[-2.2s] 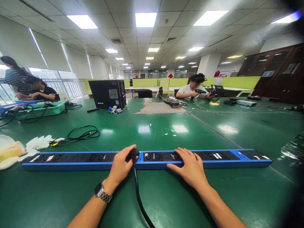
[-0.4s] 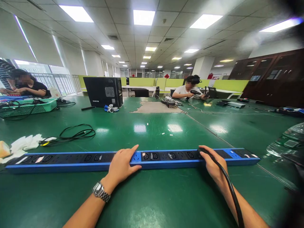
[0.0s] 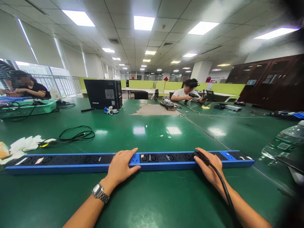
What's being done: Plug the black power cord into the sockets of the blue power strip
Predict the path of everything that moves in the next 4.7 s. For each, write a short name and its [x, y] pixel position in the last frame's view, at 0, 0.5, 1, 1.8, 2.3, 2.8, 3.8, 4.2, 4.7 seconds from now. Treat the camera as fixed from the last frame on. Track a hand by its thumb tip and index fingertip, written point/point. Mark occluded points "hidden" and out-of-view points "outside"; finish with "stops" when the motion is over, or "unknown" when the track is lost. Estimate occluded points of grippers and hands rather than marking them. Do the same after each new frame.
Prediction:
black power cord with plug: [220, 177] [221, 179] [163, 177] [94, 184] [92, 184] [87, 181] [97, 182] [105, 183] [199, 171]
left hand: [138, 166]/[138, 149] [205, 165]/[202, 151] [160, 131]/[160, 128] [107, 158]/[110, 152] [108, 156]/[110, 150] [103, 154]/[105, 148] [101, 149]/[104, 148] stops
right hand: [195, 156]/[196, 150] [198, 164]/[200, 153] [193, 164]/[199, 152] [193, 165]/[200, 152] [193, 164]/[199, 152] [192, 164]/[199, 152] [131, 178]/[132, 159] [101, 154]/[103, 149] [180, 150]/[180, 149]

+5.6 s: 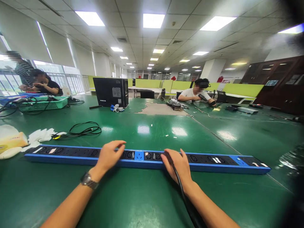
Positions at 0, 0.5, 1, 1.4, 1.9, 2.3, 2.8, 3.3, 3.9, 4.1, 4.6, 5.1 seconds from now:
black power cord with plug: [179, 181] [173, 179] [131, 181] [137, 181] [205, 177] [231, 186] [230, 184] [230, 184] [206, 179] [184, 177] [180, 182] [175, 187]
left hand: [125, 147]/[126, 145] [164, 150]/[167, 146] [140, 154]/[143, 147] [141, 162]/[143, 141] [140, 166]/[138, 138] [140, 164]/[140, 142] [191, 165]/[190, 147] [206, 160]/[210, 159] [134, 152]/[136, 151] [135, 154]/[137, 152] [135, 154]/[136, 150] [115, 149]/[116, 148]
right hand: [162, 156]/[164, 151] [165, 164]/[171, 151] [160, 166]/[170, 150] [150, 163]/[157, 149] [188, 145]/[185, 142] [201, 154]/[199, 153] [196, 160]/[206, 152] [201, 162]/[203, 154] [185, 150]/[187, 146] [165, 153]/[166, 151] [162, 156]/[166, 152] [159, 147]/[157, 147]

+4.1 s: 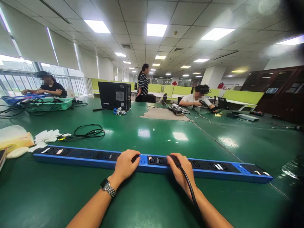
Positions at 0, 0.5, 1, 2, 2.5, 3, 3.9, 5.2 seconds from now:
black power cord with plug: [188, 182] [183, 186] [179, 191] [148, 201] [143, 212] [143, 212] [144, 215] [198, 220]
left hand: [139, 157]/[141, 155] [138, 157]/[140, 153] [119, 151]/[120, 151] [121, 156]/[119, 155] [117, 164]/[117, 163] [117, 172]/[118, 163] [117, 189]/[116, 168] [114, 193]/[112, 172]
right hand: [169, 157]/[169, 156] [165, 160]/[169, 156] [162, 151]/[161, 150] [137, 160]/[143, 161] [136, 172]/[143, 172] [136, 176]/[142, 173] [137, 177]/[142, 172] [176, 179]/[177, 172]

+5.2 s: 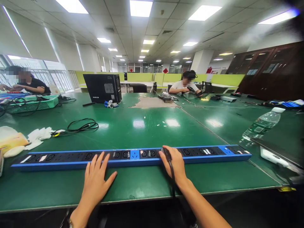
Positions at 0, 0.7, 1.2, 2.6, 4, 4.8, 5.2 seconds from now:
black power cord with plug: [172, 172] [178, 168] [213, 167] [170, 168] [125, 171] [130, 170] [135, 172]
left hand: [112, 169]/[108, 154] [112, 170]/[108, 155] [112, 171]/[108, 155] [116, 168]/[113, 155] [131, 153]/[135, 147] [130, 152]/[138, 148] [139, 158]/[138, 150]
right hand: [160, 151]/[162, 147] [168, 147]/[168, 142] [195, 150]/[194, 147] [158, 151]/[160, 148] [155, 160]/[165, 147] stops

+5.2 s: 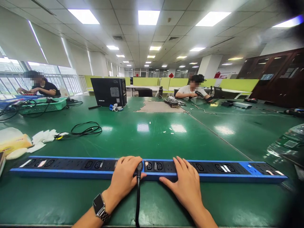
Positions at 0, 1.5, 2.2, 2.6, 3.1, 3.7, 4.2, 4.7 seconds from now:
black power cord with plug: [138, 190] [134, 189] [187, 200] [211, 188] [234, 190] [187, 186] stops
left hand: [143, 172]/[143, 162] [142, 168]/[142, 159] [167, 182]/[169, 166] [152, 171]/[154, 162] [154, 172]/[155, 165] [153, 172]/[153, 158] [152, 173]/[153, 160] [152, 172]/[154, 162]
right hand: [162, 175]/[173, 159] [161, 175]/[173, 159] [175, 181]/[175, 169] [196, 162]/[197, 158] [210, 166]/[209, 161] [173, 160]/[173, 157] [168, 162]/[168, 159] [170, 160]/[168, 158]

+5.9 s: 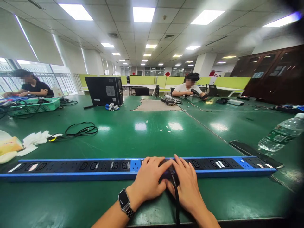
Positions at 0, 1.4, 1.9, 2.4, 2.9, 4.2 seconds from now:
black power cord with plug: [176, 192] [106, 187] [94, 195] [127, 190] [135, 189] [177, 183]
left hand: [165, 179]/[173, 161] [113, 157]/[111, 149] [106, 169]/[109, 162] [132, 165]/[133, 157] [138, 166]/[138, 157] [147, 171]/[148, 158]
right hand: [169, 176]/[170, 159] [168, 176]/[171, 160] [168, 176]/[171, 160] [168, 176]/[170, 160] [167, 177]/[170, 160] [164, 158]/[165, 158]

